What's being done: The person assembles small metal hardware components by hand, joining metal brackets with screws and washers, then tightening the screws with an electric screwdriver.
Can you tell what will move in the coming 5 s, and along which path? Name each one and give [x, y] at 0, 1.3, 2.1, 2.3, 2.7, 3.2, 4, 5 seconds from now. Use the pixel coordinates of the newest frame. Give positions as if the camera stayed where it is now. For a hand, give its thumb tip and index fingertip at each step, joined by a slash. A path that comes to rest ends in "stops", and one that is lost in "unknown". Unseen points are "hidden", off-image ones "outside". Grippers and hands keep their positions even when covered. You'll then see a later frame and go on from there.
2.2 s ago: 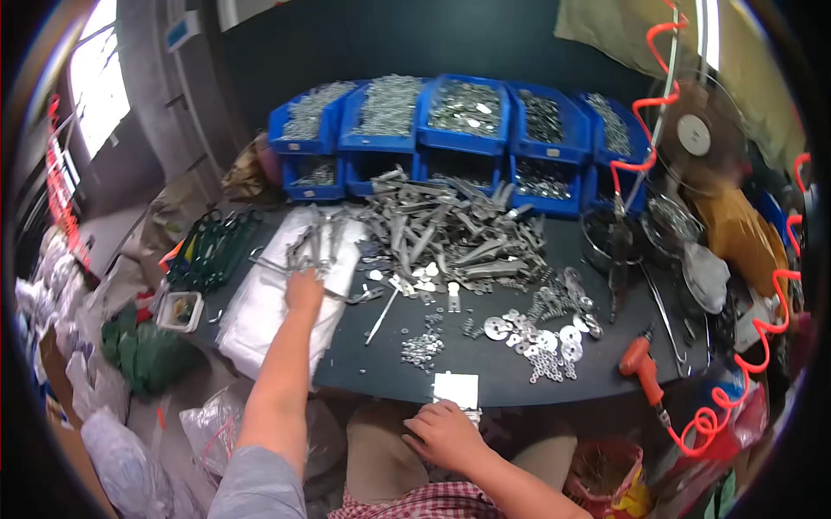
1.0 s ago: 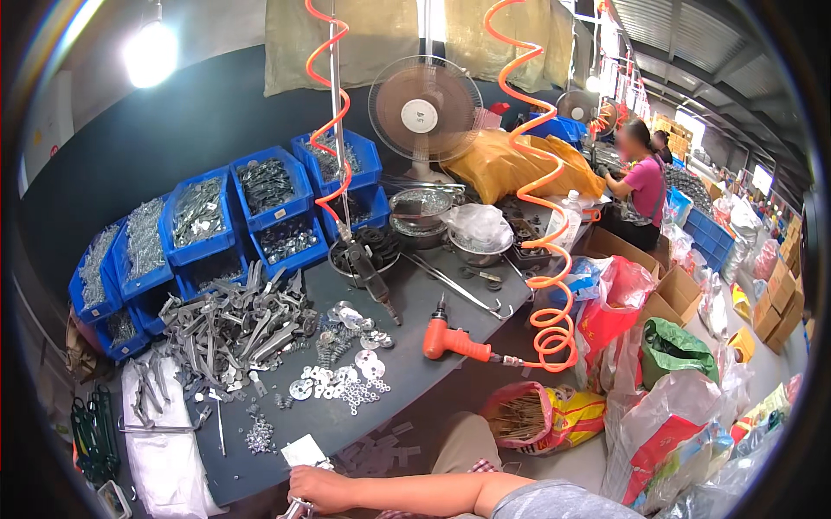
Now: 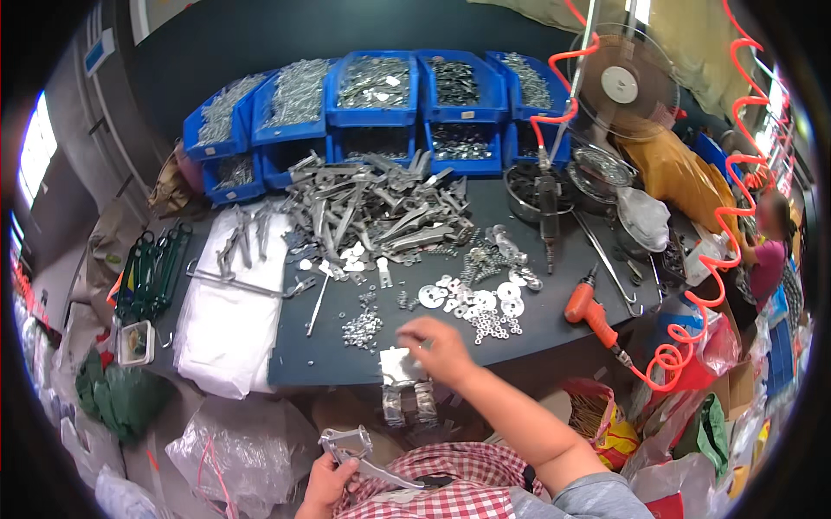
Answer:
silver metal lever handle assembly: [353, 450] [339, 452] [388, 347] [384, 345] [389, 358] [382, 356] [380, 366] [375, 331]
small steel coil spring: hidden [390, 307] [410, 379] [433, 366] [407, 389] [405, 388] [403, 384] [438, 352]
left hand: [355, 462]/[355, 455] [325, 459]/[333, 447] [408, 391]/[392, 351] [408, 390]/[388, 354] [412, 403]/[391, 365] [407, 393]/[384, 360] [401, 391]/[376, 360] [394, 374]/[376, 336]
right hand: [403, 343]/[401, 334] [395, 312]/[397, 301] [421, 380]/[417, 379] [440, 365]/[436, 357] [419, 380]/[407, 393] [415, 382]/[412, 396] [412, 389]/[405, 397] [438, 362]/[445, 353]

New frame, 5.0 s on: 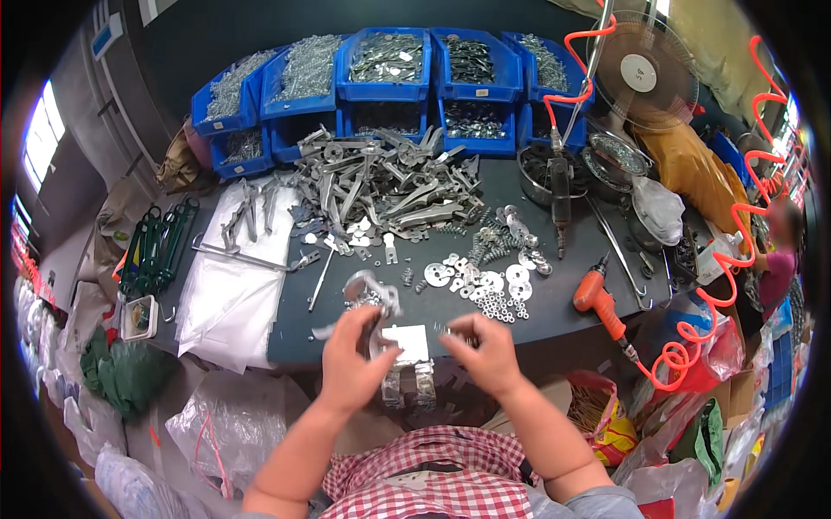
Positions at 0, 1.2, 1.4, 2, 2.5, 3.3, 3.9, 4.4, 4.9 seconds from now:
silver metal lever handle assembly: [378, 306] [401, 339] [401, 349] [359, 368] [319, 396] [320, 422] [374, 385] [370, 371] [371, 378]
small steel coil spring: [443, 331] [430, 305] stops
flat notched metal plate: [390, 249] [390, 249] [390, 249] [390, 249] [388, 248] [440, 262] [435, 318] [428, 391] [389, 419]
left hand: [395, 351]/[379, 311] [403, 372]/[399, 353] [410, 383]/[401, 364] [365, 398]/[355, 379] [320, 422]/[323, 409] [320, 443]/[325, 430] [364, 406]/[373, 384] [373, 404]/[375, 385] [382, 408]/[374, 388]
right hand: [441, 342]/[449, 332] [430, 385]/[432, 367] [421, 393]/[429, 372] [380, 394]/[382, 375] [393, 250]/[396, 250] [443, 276]/[439, 267] [459, 309]/[462, 296] [450, 398]/[442, 389] [415, 444]/[405, 434]

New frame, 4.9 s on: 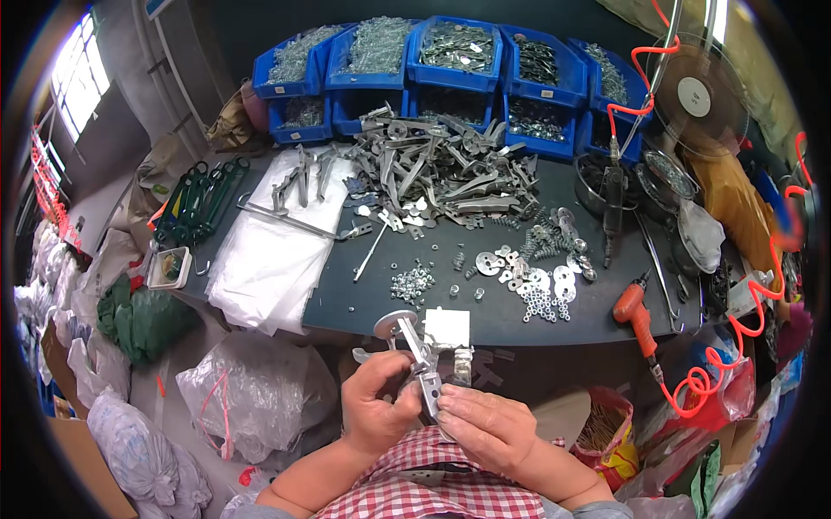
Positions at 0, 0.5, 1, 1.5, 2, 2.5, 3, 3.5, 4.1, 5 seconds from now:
silver metal lever handle assembly: [415, 350] [420, 362] [374, 386] [383, 362] [488, 389] [488, 400] [439, 379] [451, 384] [416, 340] [404, 323]
flat notched metal plate: [431, 393] [423, 369] hidden hidden hidden hidden hidden hidden hidden hidden
hooked steel rod: [660, 276] [660, 276] [660, 276] [660, 276] [660, 276] [660, 276] [654, 268] [631, 342] [473, 383] [466, 363]
left hand: [419, 383]/[414, 362] [426, 394]/[417, 352] [379, 416]/[372, 369] [393, 400]/[382, 352] [465, 427]/[478, 375] [470, 435]/[482, 391] [430, 425]/[430, 371] [442, 425]/[444, 377] [423, 380]/[408, 330] [404, 365]/[403, 316]
right hand: [448, 424]/[442, 411] [438, 384]/[427, 368] [502, 269]/[497, 260] [477, 300]/[475, 288] [512, 394]/[515, 378] [508, 396]/[506, 374] [653, 306]/[663, 294] [607, 377]/[601, 365] [511, 414]/[504, 394] [490, 385]/[486, 368]

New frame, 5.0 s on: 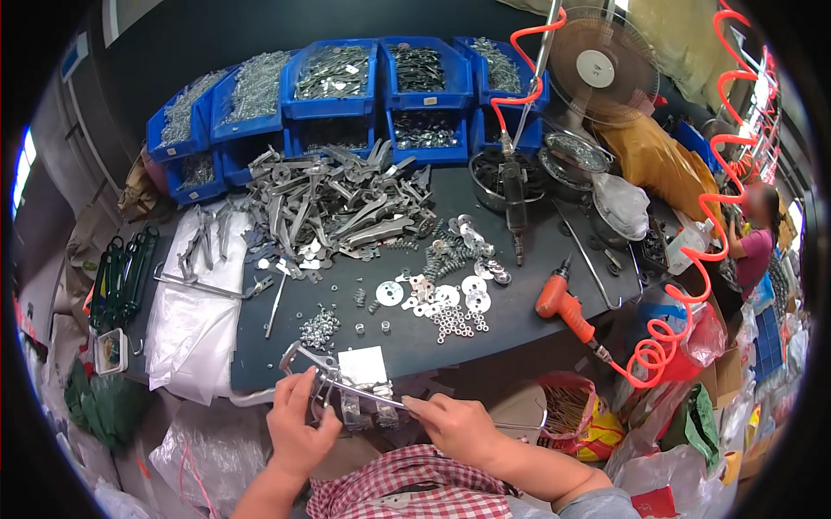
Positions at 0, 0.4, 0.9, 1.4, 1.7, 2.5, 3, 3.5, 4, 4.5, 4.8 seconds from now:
silver metal lever handle assembly: [314, 376] [316, 365] [351, 375] [307, 385] [309, 387] [336, 411] [340, 411] [352, 420] [362, 418] [371, 417] [371, 417]
hooked steel rod: [386, 401] [378, 396] [372, 389] [351, 417] [349, 437] [368, 460] hidden hidden hidden hidden hidden
steel coil spring: hidden hidden hidden [442, 249] [412, 229] [372, 424] [375, 424] hidden hidden hidden hidden
left hand: [327, 415]/[310, 370] [332, 409]/[312, 363] [367, 421]/[363, 382] [325, 430]/[323, 395] [327, 429]/[333, 400] [343, 454]/[352, 433] [349, 456]/[356, 431] [389, 463]/[383, 455] [385, 465]/[384, 448] [320, 454]/[315, 446] [208, 367]/[208, 364]
right hand: [419, 415]/[409, 399] [409, 414]/[402, 397] [387, 402]/[386, 399] [441, 256]/[448, 249] [411, 241]/[411, 227] [376, 445]/[370, 431] [383, 438]/[377, 423] [385, 447]/[376, 427] [508, 285]/[508, 279] [537, 197]/[535, 179] [545, 191]/[539, 179]

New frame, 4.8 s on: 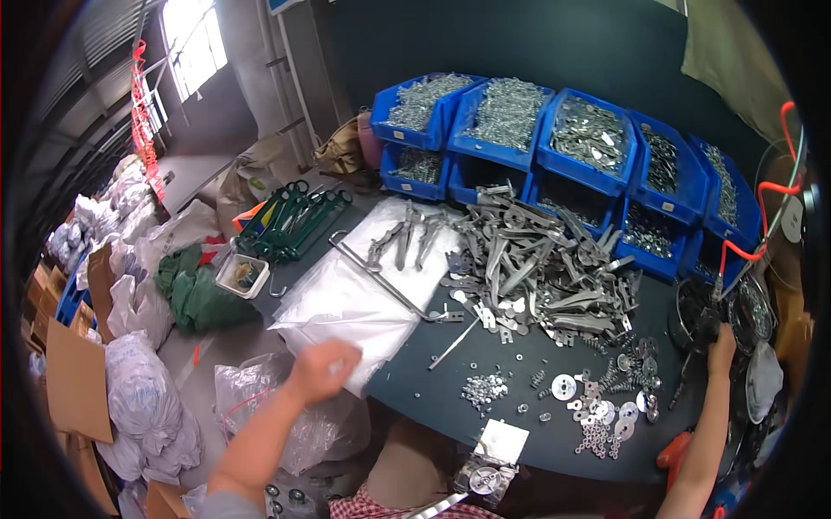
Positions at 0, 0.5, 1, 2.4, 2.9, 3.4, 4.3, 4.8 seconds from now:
green caulking gun frame: hidden [306, 221] [308, 218] [331, 231] [331, 231] [331, 231] [331, 231] hidden
pair of green caulking gun frames: hidden [285, 219] [285, 219] [298, 229] [315, 230] [274, 220] stops
bunch of green caulking gun frames: [286, 222] [286, 222] [286, 222] [286, 222] [286, 222] [306, 219] [301, 205] [372, 239]
left hand: [355, 361]/[356, 359] [301, 238]/[284, 226] [298, 254]/[293, 246] [310, 256]/[304, 244] [369, 247]/[356, 239] [309, 247]/[283, 224] [288, 239]/[280, 201] [355, 259]/[334, 221]
right hand: [717, 340]/[718, 326] [727, 374]/[730, 371] [648, 438]/[659, 429] stops

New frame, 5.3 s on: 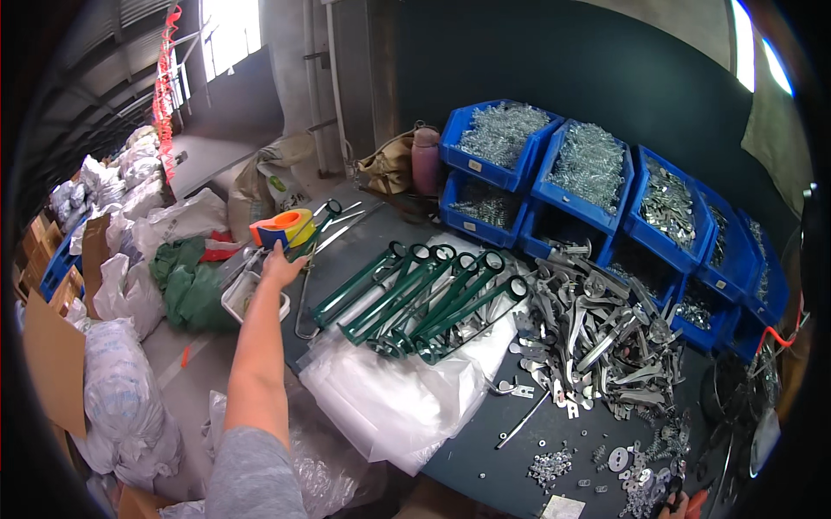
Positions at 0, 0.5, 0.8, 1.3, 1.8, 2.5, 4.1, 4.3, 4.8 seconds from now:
green caulking gun frame: [306, 235] [327, 231] [432, 356] [481, 515] outside [494, 511] outside outside outside
black ring washer: [674, 492] [671, 490] [671, 488] [658, 504] [654, 508] outside outside hidden hidden
left hand: [303, 259]/[276, 241] [310, 262]/[297, 255] [353, 393]/[337, 392] outside outside outside outside outside outside
right hand: [672, 497]/[677, 490] [668, 494]/[681, 486] [666, 491]/[681, 483] [661, 502]/[671, 492] [655, 515]/[659, 507] outside outside outside [656, 491]/[660, 488]

